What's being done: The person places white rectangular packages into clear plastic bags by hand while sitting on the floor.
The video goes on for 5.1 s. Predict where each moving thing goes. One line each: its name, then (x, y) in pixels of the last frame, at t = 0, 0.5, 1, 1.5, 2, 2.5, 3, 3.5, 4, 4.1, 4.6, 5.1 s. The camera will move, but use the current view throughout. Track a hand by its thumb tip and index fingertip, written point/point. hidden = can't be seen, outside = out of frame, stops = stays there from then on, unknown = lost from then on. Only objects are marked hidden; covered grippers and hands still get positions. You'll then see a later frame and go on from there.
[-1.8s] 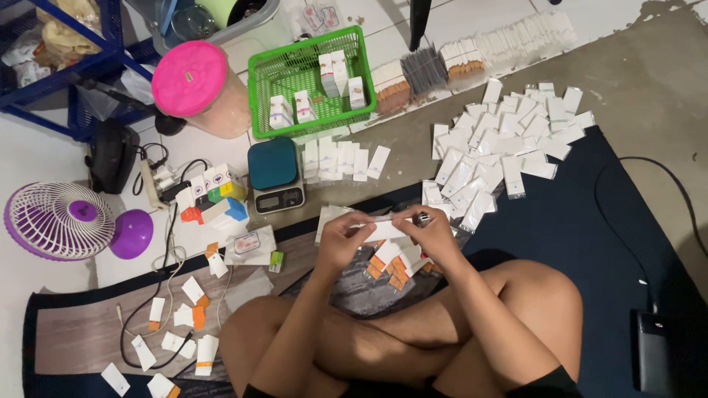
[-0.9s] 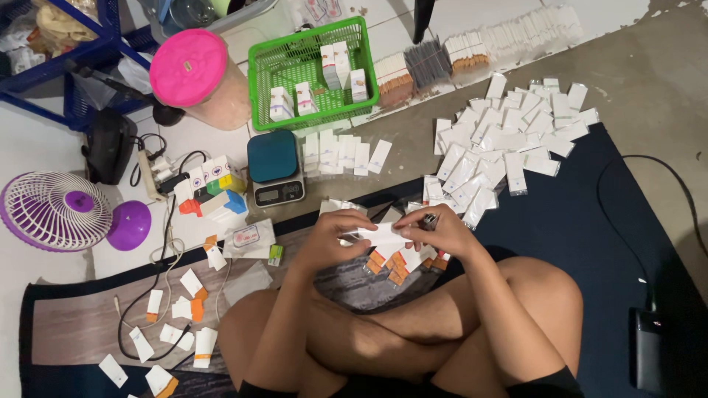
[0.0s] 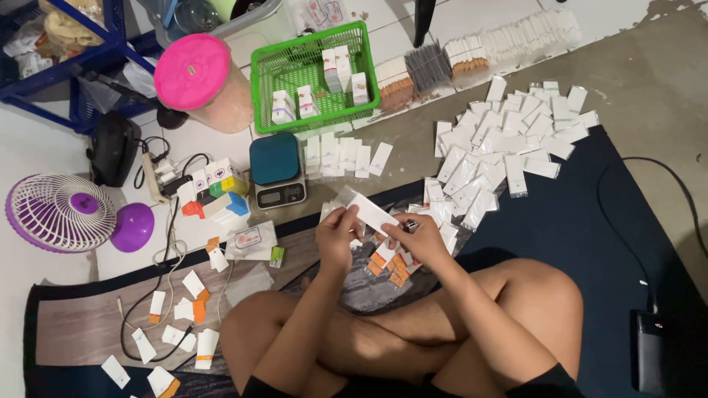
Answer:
small metal and red stapler: (410, 227) (401, 232) (416, 225) (418, 229) (418, 223) (416, 227) (422, 232) (433, 235) (431, 236) (430, 235) (446, 222) (451, 221)
white packet in clear plastic bag: (370, 212) (368, 219) (389, 245) (390, 249) (389, 240) (382, 237) (393, 242) (402, 245) (407, 248) (407, 247) (364, 219) (365, 225)
left hand: (356, 208)/(356, 216) (350, 206)/(350, 206) (383, 228)/(382, 219) (382, 226)/(382, 224) (394, 229)/(387, 225) (382, 223)/(381, 221) (394, 230)/(391, 228) (409, 242)/(409, 242) (416, 243)/(416, 245) (417, 242)/(417, 244) (355, 222)/(357, 215) (365, 218)/(358, 210)
right hand: (385, 227)/(385, 224) (376, 236)/(376, 234) (386, 226)/(386, 215) (393, 224)/(391, 223) (390, 220)/(395, 211) (392, 219)/(397, 212) (407, 205)/(405, 204) (448, 213)/(443, 210) (445, 207)/(442, 210) (446, 205)/(443, 207) (464, 194)/(462, 193) (467, 193)/(465, 192)

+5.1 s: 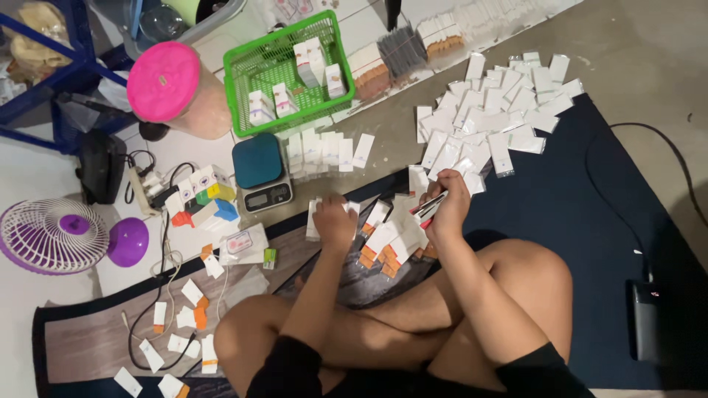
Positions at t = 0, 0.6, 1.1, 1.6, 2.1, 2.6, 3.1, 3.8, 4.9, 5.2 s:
small metal and red stapler: (429, 207) (433, 208) (422, 206) (408, 203) (406, 204) (413, 204) (410, 205) (410, 217) (399, 215) (403, 214)
white packet in clear plastic bag: (350, 218) hidden hidden (345, 235) (345, 235) (345, 235) (345, 235) hidden hidden hidden
white packet in clear plastic bag: (363, 150) (361, 147) (377, 155) (358, 202) (360, 210) (368, 209) (366, 214) (366, 239) (354, 213) (358, 207)
left hand: (349, 210)/(342, 204) (360, 147)/(357, 149) (380, 163)/(377, 158) (338, 186)/(336, 183) (330, 195)/(335, 199) (337, 203)/(339, 202) (348, 206)/(347, 199) (343, 234)/(352, 232) (359, 206)/(360, 215) (332, 201)/(336, 213)
right hand: (443, 177)/(441, 176) (443, 178)/(441, 177) (401, 179)/(405, 166) (376, 201)/(376, 194) (378, 199)/(375, 194) (380, 196)/(379, 189) (377, 202)/(373, 193) (384, 225)/(372, 220) (370, 215)/(366, 209) (376, 210)/(372, 204)

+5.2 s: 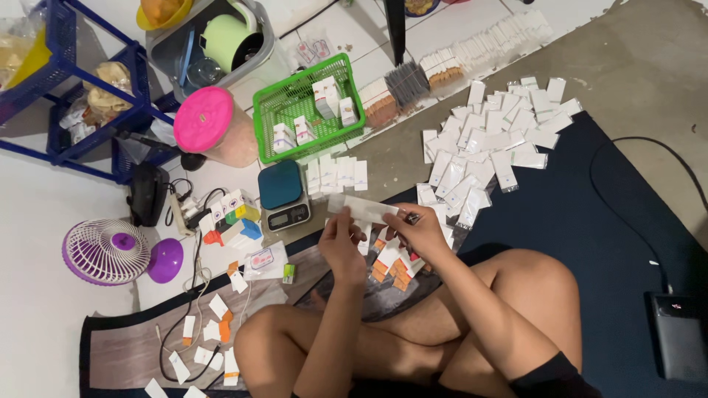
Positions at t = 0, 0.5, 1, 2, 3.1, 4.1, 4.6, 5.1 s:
small metal and red stapler: (412, 220) (423, 210) (444, 212) (411, 223) (413, 218) (437, 227) (437, 228) (439, 220)
white packet in clear plastic bag: (367, 210) (372, 217) (386, 245) (382, 248) (380, 235) (405, 243) (414, 243) (413, 243)
left hand: (347, 210)/(350, 221) (362, 205)/(360, 205) (384, 238)/(383, 232) (375, 227)/(378, 230) (377, 223)/(377, 222) (413, 238)/(407, 241) (422, 240)/(419, 242) (412, 250)/(406, 242)
right hand: (386, 216)/(382, 211) (394, 210)/(394, 190) (436, 174)/(429, 196) (380, 227)/(381, 219) (385, 220)/(386, 206) (451, 200)/(449, 197) (451, 199)/(450, 197) (460, 188)/(458, 185)

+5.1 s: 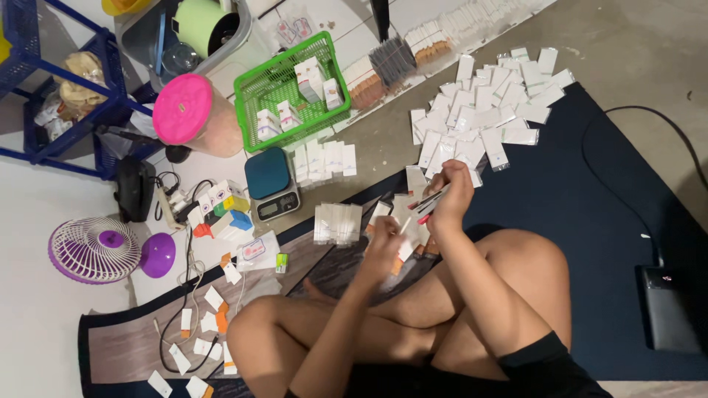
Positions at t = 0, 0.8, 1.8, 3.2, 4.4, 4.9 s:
small metal and red stapler: (429, 202) (438, 197) (415, 199) (403, 201) (404, 210) (400, 212)
white packet in clear plastic bag: (403, 228) (358, 222) (354, 229) (354, 229) hidden hidden
white packet in clear plastic bag: (350, 159) (350, 159) (349, 157) (363, 207) (359, 226) (356, 223)
left hand: (403, 234)/(396, 226) (354, 210)/(348, 207) (360, 154)/(357, 159) (337, 208)/(337, 208) (343, 222)/(348, 218) (349, 219)/(352, 216)
right hand: (449, 168)/(447, 166) (454, 162)/(450, 160) (393, 181)/(398, 170) (373, 198)/(374, 192) (378, 216)/(365, 214) (369, 218)/(365, 211)

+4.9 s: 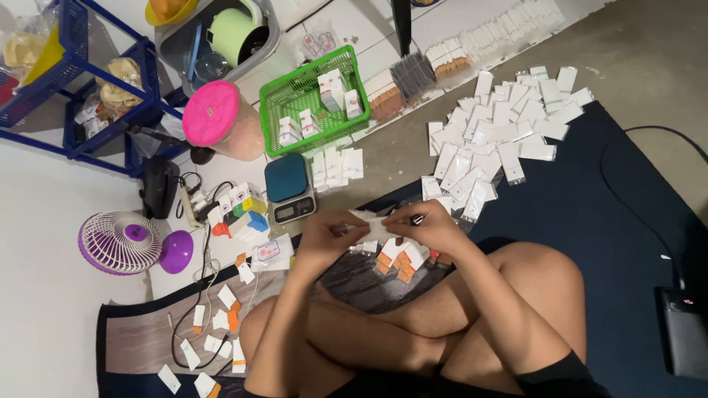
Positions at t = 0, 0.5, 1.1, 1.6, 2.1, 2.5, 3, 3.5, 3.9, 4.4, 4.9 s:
small metal and red stapler: (417, 221) (418, 218) (416, 219) (422, 210) (419, 215) (423, 218) (417, 213) (419, 216) (428, 236) (420, 223) (442, 224)
white packet in clear plastic bag: (374, 230) (373, 216) (374, 214) (377, 213) (390, 246) (393, 247) (391, 236) (389, 236) (386, 236) (414, 257) (407, 235)
left hand: (367, 226)/(370, 223) (379, 217)/(377, 223) (351, 207)/(356, 215) (358, 198)/(356, 197) (387, 220)/(384, 212) (382, 219)/(382, 223) (392, 222)/(386, 217) (384, 219)/(382, 215) (386, 219)/(383, 215) (419, 244)/(415, 238) (412, 230)/(407, 228)
right hand: (386, 225)/(382, 219) (391, 220)/(389, 216) (387, 217)/(388, 224) (399, 211)/(397, 187) (388, 212)/(388, 203) (394, 218)/(391, 213) (394, 214)/(395, 201) (393, 213)/(394, 200) (395, 215)/(394, 210) (413, 210)/(412, 201) (465, 194)/(451, 212)

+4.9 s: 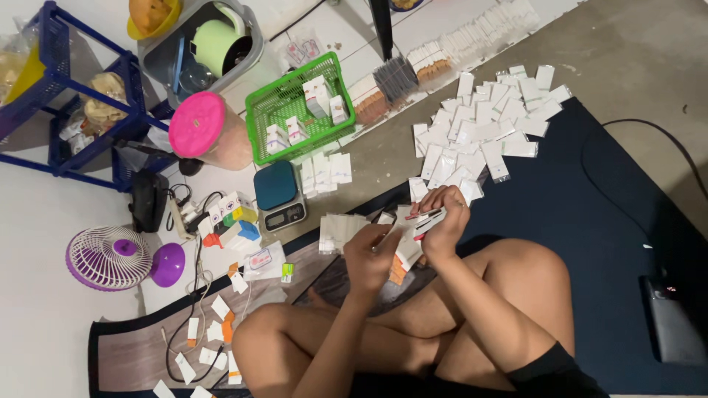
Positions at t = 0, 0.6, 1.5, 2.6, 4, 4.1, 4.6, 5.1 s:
small metal and red stapler: (428, 222) (429, 224) (440, 207) (442, 211) (405, 208) (408, 205) stops
white packet in clear plastic bag: (387, 233) (402, 235) (360, 234) (360, 242) stops
white packet in clear plastic bag: hidden hidden hidden (334, 172) (358, 216) (361, 211) (368, 208) (370, 213)
left hand: (398, 229)/(394, 228) (413, 231)/(409, 234) (358, 232)/(354, 224) (345, 181)/(334, 173) (370, 203)/(359, 207) (361, 206)/(356, 205) (343, 212)/(344, 214) (358, 211)/(356, 207)
right hand: (449, 192)/(436, 210) (447, 193)/(437, 212) (457, 173)/(450, 192) (449, 177)/(447, 194) (378, 211)/(376, 205) (380, 206)/(380, 199) (385, 201)/(384, 194) (386, 199)/(382, 193)

